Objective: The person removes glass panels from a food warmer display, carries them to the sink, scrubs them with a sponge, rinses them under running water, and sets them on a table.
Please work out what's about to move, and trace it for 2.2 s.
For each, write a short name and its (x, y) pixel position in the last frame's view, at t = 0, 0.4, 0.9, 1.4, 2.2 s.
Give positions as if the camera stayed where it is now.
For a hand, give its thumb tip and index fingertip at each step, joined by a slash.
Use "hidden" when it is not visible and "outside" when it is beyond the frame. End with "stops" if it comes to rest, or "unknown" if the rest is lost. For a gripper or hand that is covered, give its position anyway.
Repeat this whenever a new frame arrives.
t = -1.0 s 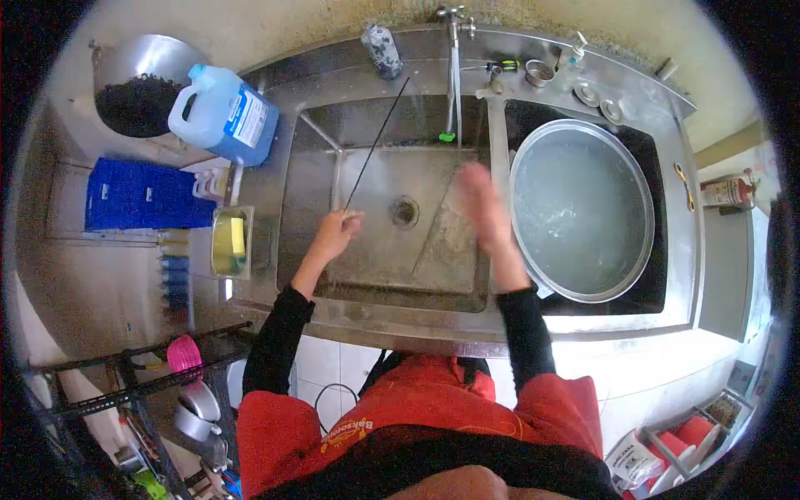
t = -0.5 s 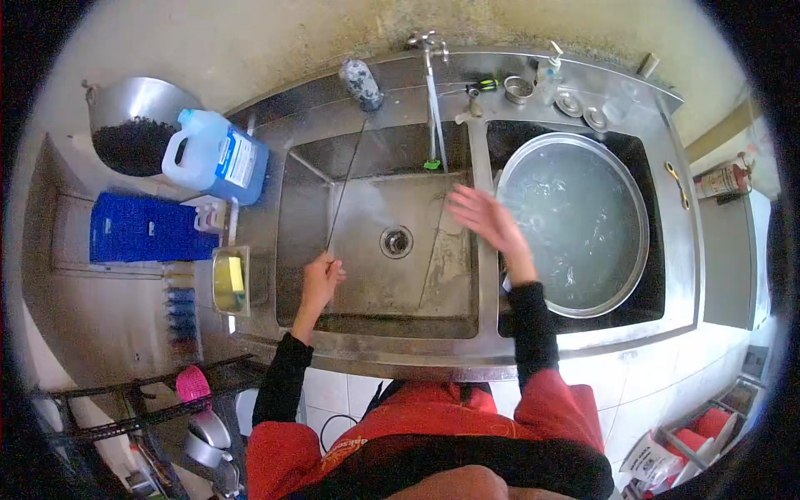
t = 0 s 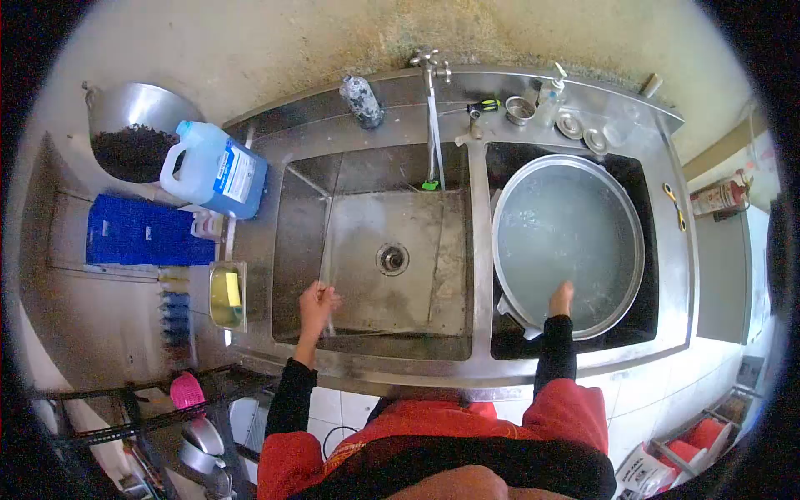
clear glass panel: (328, 247) (322, 246) (333, 227) (334, 227) (332, 259)
clear glass panel: (451, 269) (451, 269) (451, 269) (451, 269) (439, 258)
left hand: (330, 287)/(329, 290) (333, 299)/(332, 302) (338, 299)/(337, 305) (337, 297)/(336, 306) (301, 267)/(295, 276)
right hand: (570, 270)/(567, 263) (420, 183)/(414, 174) (437, 65)/(417, 49) (422, 63)/(425, 48) (430, 276)/(427, 290)

